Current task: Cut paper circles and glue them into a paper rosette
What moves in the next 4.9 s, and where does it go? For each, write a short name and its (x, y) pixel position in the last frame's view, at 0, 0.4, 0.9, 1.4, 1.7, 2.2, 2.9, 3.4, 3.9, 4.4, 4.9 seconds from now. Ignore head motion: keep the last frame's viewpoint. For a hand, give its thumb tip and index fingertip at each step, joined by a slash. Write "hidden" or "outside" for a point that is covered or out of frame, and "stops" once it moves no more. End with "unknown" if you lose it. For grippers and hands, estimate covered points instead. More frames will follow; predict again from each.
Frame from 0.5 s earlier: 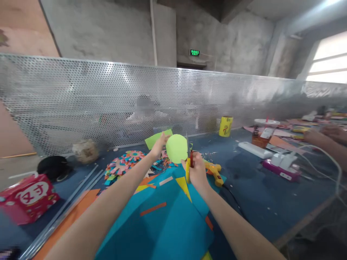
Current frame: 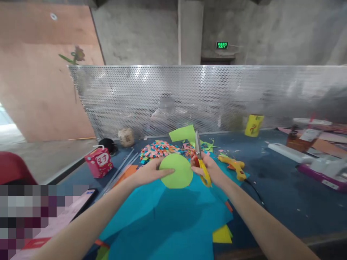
light green paper circle: (176, 171) (168, 160) (156, 149) (162, 152) (164, 154) stops
yellow-handled scissors: (201, 160) (196, 162) (196, 167) stops
left hand: (174, 170)/(177, 165) (161, 160)/(157, 163) (152, 155)/(147, 160) (157, 158)/(152, 163) (160, 162)/(153, 166) (160, 162)/(155, 165) (156, 160)/(151, 165) stops
right hand: (189, 169)/(194, 160) (184, 167)/(190, 162) (185, 168)/(191, 169) (181, 172)/(189, 173) (180, 171)/(190, 173) (181, 173)/(191, 173) stops

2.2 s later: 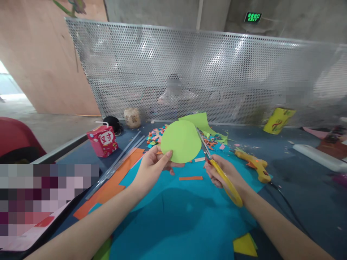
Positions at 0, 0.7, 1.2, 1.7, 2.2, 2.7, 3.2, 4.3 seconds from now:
left hand: (176, 151)/(167, 153) (170, 148)/(162, 152) (169, 146)/(163, 150) (169, 148)/(164, 151) (171, 149)/(164, 152) (169, 148)/(164, 151) (171, 148)/(164, 151) (165, 142)/(161, 145)

